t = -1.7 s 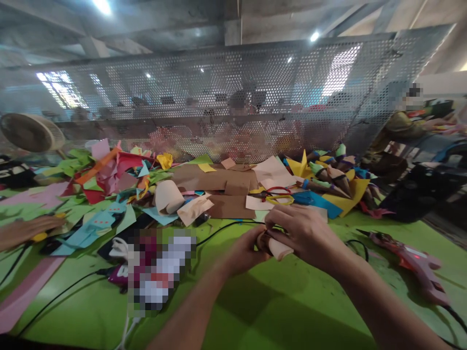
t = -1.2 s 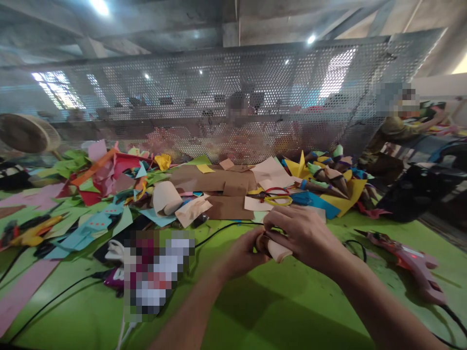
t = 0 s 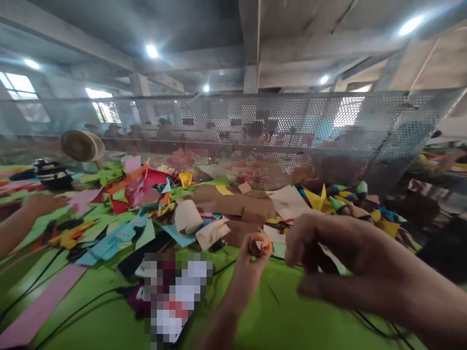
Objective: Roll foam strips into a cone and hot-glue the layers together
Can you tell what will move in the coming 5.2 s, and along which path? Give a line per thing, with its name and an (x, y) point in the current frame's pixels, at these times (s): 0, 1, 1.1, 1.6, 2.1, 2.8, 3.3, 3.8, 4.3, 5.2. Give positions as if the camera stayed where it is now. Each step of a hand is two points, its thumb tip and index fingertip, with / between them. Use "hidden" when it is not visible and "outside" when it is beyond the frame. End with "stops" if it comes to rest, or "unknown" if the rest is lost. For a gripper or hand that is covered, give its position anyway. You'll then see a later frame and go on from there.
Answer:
rolled peach and brown foam cone: (260, 247) (279, 263) (278, 264) (281, 255) (280, 255) (278, 256) (277, 253) (277, 253) (277, 254) (273, 259)
left hand: (273, 252)/(271, 248) (271, 268)/(276, 257) (270, 269)/(275, 256) (286, 266)/(281, 249) (284, 266)/(279, 255) (277, 264)/(275, 255) (280, 264)/(275, 252) (280, 264)/(276, 251) (281, 260)/(277, 251) (289, 270)/(275, 252)
right hand: (289, 271)/(292, 262) (282, 253)/(282, 256) (283, 252)/(283, 255) (297, 248)/(300, 256) (292, 258)/(288, 256) (284, 257)/(283, 257) (287, 257)/(281, 248) (286, 257)/(282, 253) (286, 260)/(280, 250) (285, 266)/(278, 268)

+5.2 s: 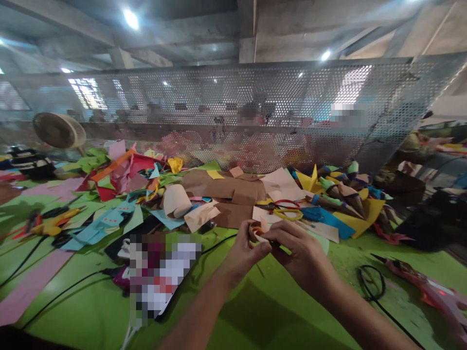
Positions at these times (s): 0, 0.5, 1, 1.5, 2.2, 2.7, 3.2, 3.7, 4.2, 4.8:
rolled peach and brown foam cone: (257, 233) (256, 233) (256, 232) (257, 233) (262, 237) (262, 236) (265, 240) (268, 245) (270, 248) (265, 240)
left hand: (271, 242)/(261, 227) (279, 250)/(261, 226) (273, 245)/(260, 225) (268, 241)/(260, 227) (273, 248)/(264, 229) (273, 250)/(265, 230) (278, 256)/(266, 232) (281, 260)/(270, 239) (286, 265)/(271, 245) (277, 255)/(268, 234)
right hand: (268, 239)/(261, 241) (270, 239)/(259, 239) (274, 242)/(259, 236) (278, 243)/(258, 225) (274, 232)/(275, 235) (273, 229)/(270, 231) (270, 232)/(267, 236) (269, 235)/(271, 243) (269, 234)/(271, 242) (275, 238)/(265, 236)

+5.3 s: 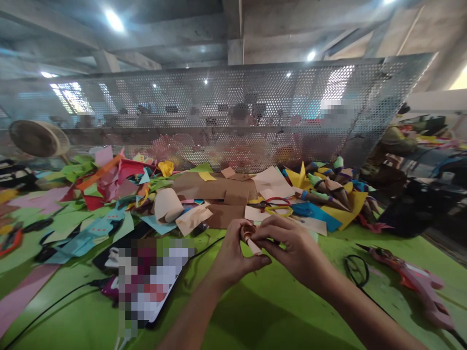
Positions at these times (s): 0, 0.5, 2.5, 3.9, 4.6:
rolled peach and brown foam cone: (250, 236) (249, 237) (254, 239) (257, 248) (258, 247)
pink hot glue gun: (409, 273) (409, 273) (401, 235) (304, 245) (305, 245)
left hand: (274, 258)/(254, 228) (270, 258)/(253, 226) (267, 258)/(255, 229) (263, 267)/(261, 237) (263, 265)/(262, 236)
right hand: (259, 240)/(252, 241) (258, 237)/(246, 236) (390, 254)/(379, 249) (296, 262)/(285, 248) (296, 260)/(285, 252)

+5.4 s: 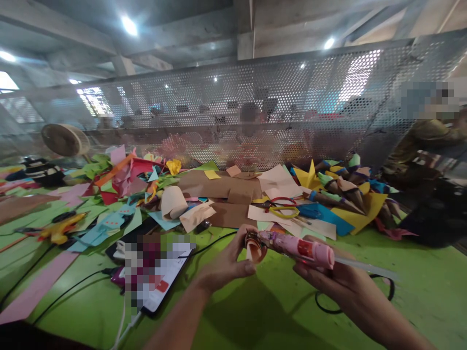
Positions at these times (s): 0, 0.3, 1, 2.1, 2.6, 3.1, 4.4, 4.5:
pink hot glue gun: (302, 250) (301, 252) (299, 251) (299, 251) (298, 251) (298, 249) (428, 287) (428, 287)
right hand: (293, 263)/(283, 244) (293, 267)/(282, 250) (293, 264)/(291, 264) (292, 261)/(297, 268) (293, 265)/(299, 270) (292, 263)/(295, 266) (326, 254)/(329, 254) (278, 248)/(276, 248)

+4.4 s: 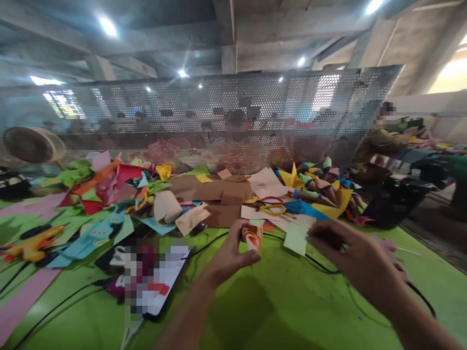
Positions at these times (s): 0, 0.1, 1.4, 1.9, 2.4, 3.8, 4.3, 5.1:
left hand: (262, 252)/(253, 229) (264, 252)/(252, 227) (267, 252)/(251, 225) (270, 257)/(254, 228) (264, 252)/(251, 225) (270, 257)/(253, 229) (272, 260)/(255, 232) (252, 248)/(253, 239)
right hand: (310, 238)/(312, 238) (272, 237)/(270, 237) (259, 233)/(256, 234) (260, 229)/(258, 233) (256, 229)/(254, 230) (255, 230)/(251, 233) (255, 228)/(255, 235) (252, 229)/(255, 236)

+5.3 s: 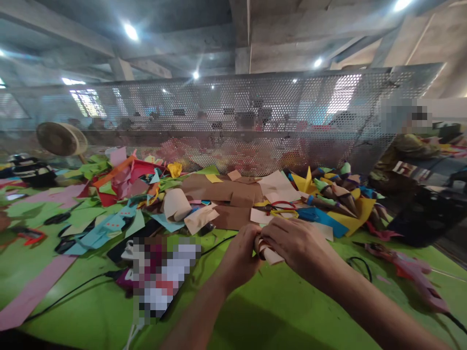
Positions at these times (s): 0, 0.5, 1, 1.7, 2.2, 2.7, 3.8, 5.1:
rolled peach and brown foam cone: (266, 250) (268, 249) (267, 250) (260, 235) (256, 232) (249, 226) (254, 227) (255, 233)
left hand: (259, 253)/(263, 245) (260, 254)/(261, 246) (259, 256)/(261, 244) (257, 247)/(260, 232) (265, 242)/(257, 231) (260, 234)/(249, 222) (266, 236)/(258, 223) (266, 240)/(258, 230)
right hand: (264, 237)/(267, 242) (264, 238)/(268, 241) (264, 237)/(268, 241) (266, 222)/(264, 224) (270, 215)/(265, 217) (273, 218)/(274, 222) (275, 228)/(264, 222) (269, 233)/(264, 235)

